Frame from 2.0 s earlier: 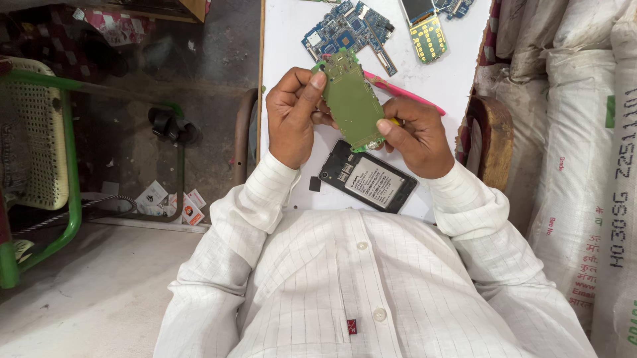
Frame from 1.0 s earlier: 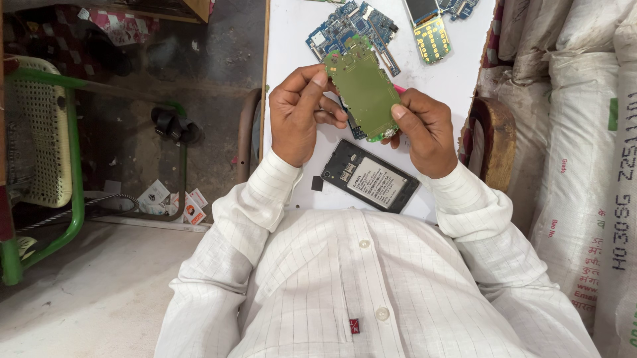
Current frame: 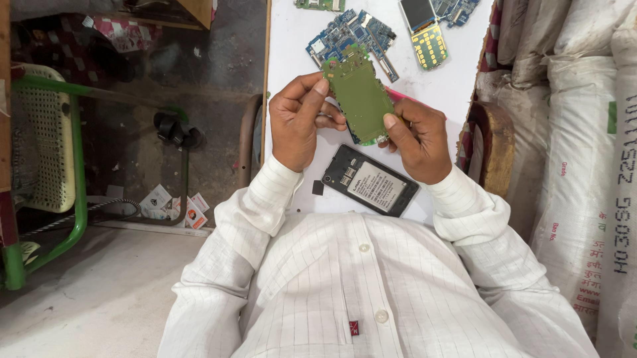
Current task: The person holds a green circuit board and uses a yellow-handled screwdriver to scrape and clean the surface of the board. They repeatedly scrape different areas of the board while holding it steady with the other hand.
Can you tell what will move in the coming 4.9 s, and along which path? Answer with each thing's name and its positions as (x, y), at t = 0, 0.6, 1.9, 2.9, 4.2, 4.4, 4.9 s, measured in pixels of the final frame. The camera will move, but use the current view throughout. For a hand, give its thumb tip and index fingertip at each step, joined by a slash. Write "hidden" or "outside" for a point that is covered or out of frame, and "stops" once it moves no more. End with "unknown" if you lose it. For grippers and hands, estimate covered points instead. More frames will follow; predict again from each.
green circuit board with metal shields: (358, 96) (357, 101) (356, 99) (350, 91) (336, 91) (334, 90) (346, 104)
yellow and black screwdriver: hidden hidden hidden (392, 133) (388, 118) (408, 101) (383, 120)
left hand: (323, 85)/(334, 77) (322, 84)/(334, 86) (324, 86)/(333, 79) (318, 80)/(327, 74) (311, 87)/(333, 77) (310, 85)/(330, 76) (326, 99)/(345, 95)
right hand: (389, 116)/(386, 130) (387, 123)/(382, 138) (384, 125)/(379, 139) (370, 144)/(374, 139) (365, 135)/(370, 131) (377, 129)/(385, 111) (363, 153)/(373, 142)

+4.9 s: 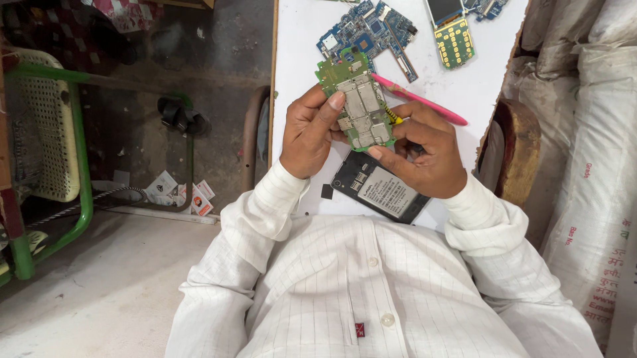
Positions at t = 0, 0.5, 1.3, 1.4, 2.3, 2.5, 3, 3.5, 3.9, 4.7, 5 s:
green circuit board with metal shields: (357, 101) (357, 95) (362, 101) (358, 97) (363, 106) (364, 104) (366, 103) (354, 93) (352, 86) stops
yellow and black screwdriver: (397, 119) (430, 111) (412, 144) (411, 145) (430, 130) (437, 126) (419, 135) (412, 139) (411, 144) (411, 149) (423, 140)
left hand: (336, 96)/(357, 91) (335, 92)/(355, 84) (338, 93)/(361, 95) (333, 90)/(355, 90) (343, 99)/(362, 95) (340, 98)/(362, 93) (346, 98)/(367, 95) (330, 88)/(353, 85) (327, 85)/(351, 85) stops
right hand: (374, 154)/(386, 142) (405, 134)/(422, 109) (400, 137)/(403, 125) (403, 138)/(402, 130) (425, 123)/(419, 114) (431, 118)/(426, 110) (409, 130)/(407, 122) (405, 132)/(404, 124) (403, 134)/(401, 130) (402, 141)/(399, 136) (415, 129)/(413, 128)

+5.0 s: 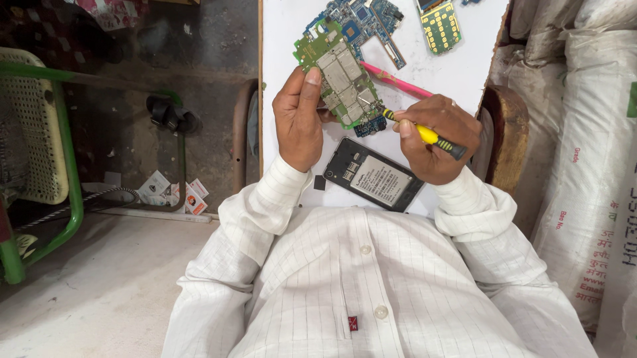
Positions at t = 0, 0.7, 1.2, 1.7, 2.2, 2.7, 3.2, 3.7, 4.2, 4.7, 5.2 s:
green circuit board with metal shields: (336, 75) (329, 67) (328, 68) (338, 71) (340, 66) (347, 67) (348, 70) (353, 75) (360, 81) (358, 81) (362, 86)
yellow and black screwdriver: (413, 128) (409, 133) (419, 124) (424, 114) (418, 120) (403, 125) (412, 119) (412, 120) (403, 121) (419, 109) (431, 109)
left hand: (313, 73)/(336, 75) (300, 72)/(321, 68) (302, 69)/(326, 81) (310, 69)/(329, 71) (312, 65)/(332, 60) (315, 65)/(339, 54) (317, 65)/(341, 62) (326, 73)/(346, 65) (338, 77)/(355, 69) (336, 79)/(352, 69) (342, 82)/(353, 83)
right hand: (405, 117)/(403, 117) (402, 124)/(399, 120) (414, 115)/(410, 117) (414, 113)/(413, 98) (411, 115)/(409, 102) (394, 120)/(392, 107) (403, 115)/(400, 102) (404, 116)/(405, 103) (394, 117)/(395, 102) (410, 106)/(408, 92) (422, 101)/(418, 91)

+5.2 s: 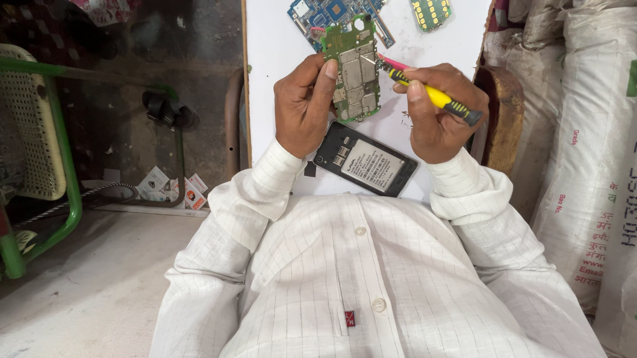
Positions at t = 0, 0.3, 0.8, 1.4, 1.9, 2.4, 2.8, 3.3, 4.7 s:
green circuit board with metal shields: (352, 70) (350, 70) (347, 68) (350, 69) (344, 65) (335, 57) (336, 56) (338, 56) (325, 47)
yellow and black screwdriver: (423, 91) (435, 84) (419, 94) (410, 93) (402, 99) (397, 104) (398, 108) (403, 102) (418, 96)
left hand: (332, 65)/(344, 67) (328, 67)/(342, 61) (326, 64)/(342, 58) (331, 65)/(343, 59) (323, 60)/(339, 53) (308, 52)/(328, 53) (313, 53)/(330, 49) (312, 53)/(331, 47) (296, 49)/(319, 47)
right hand: (414, 82)/(409, 72) (427, 77)/(420, 68) (412, 88)/(410, 77) (400, 86)/(398, 76) (393, 92)/(392, 82) (388, 97)/(385, 87) (390, 98)/(387, 90) (394, 94)/(388, 88) (408, 86)/(403, 83)

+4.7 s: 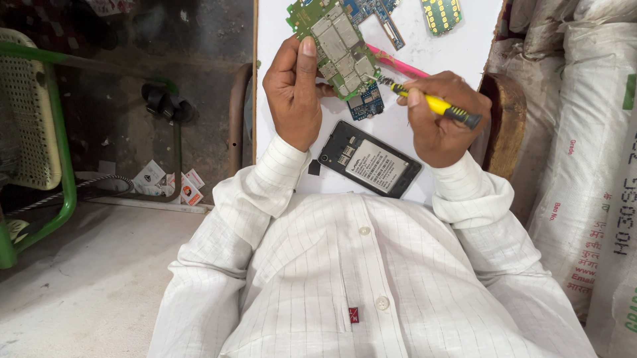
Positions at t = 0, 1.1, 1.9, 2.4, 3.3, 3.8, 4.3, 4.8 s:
yellow and black screwdriver: (423, 99) (416, 119) (406, 116) (398, 120) (396, 115) (407, 109) stops
left hand: (306, 48)/(328, 47) (302, 39)/(324, 46) (306, 43)/(327, 34) (308, 43)/(329, 34) (310, 43)/(331, 36) (308, 45)/(326, 32) (303, 42)/(324, 38) (301, 44)/(323, 39)
right hand: (413, 89)/(409, 86) (412, 108)/(408, 106) (395, 110)/(394, 99) (387, 111)/(383, 104) (386, 107)/(383, 100) (398, 97)/(396, 89) (395, 101)/(395, 97) (402, 99)/(402, 97)

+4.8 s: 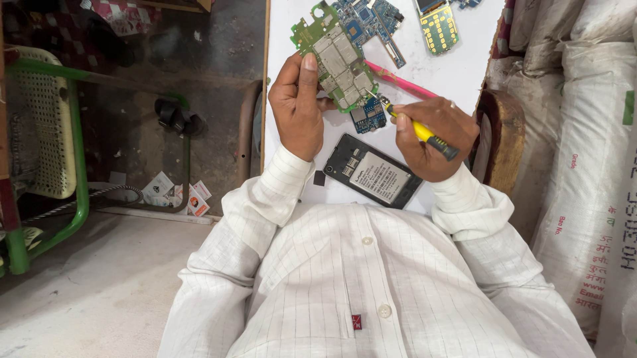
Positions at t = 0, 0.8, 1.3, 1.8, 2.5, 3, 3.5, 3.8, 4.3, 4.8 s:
green circuit board with metal shields: (334, 58) (346, 65) (346, 68) (355, 84) (359, 85) (348, 76) (356, 82) stops
yellow and black screwdriver: (412, 125) (393, 125) (407, 121) (407, 118) (415, 117) (404, 120) (410, 116) stops
left hand: (307, 62)/(328, 58) (321, 66)/(337, 58) (322, 68)/(338, 63) (338, 75)/(349, 72) (344, 79)/(352, 71) (326, 71)/(340, 65) (337, 77)/(349, 70) (342, 80)/(352, 72) stops
right hand: (403, 114)/(403, 112) (381, 121)/(383, 109) (398, 113)/(397, 105) (397, 110)/(399, 102) (404, 108)/(404, 101) (393, 113)/(392, 105) (398, 112)/(403, 101) (394, 111)/(399, 97) (404, 108)/(405, 98) (398, 110)/(399, 100)

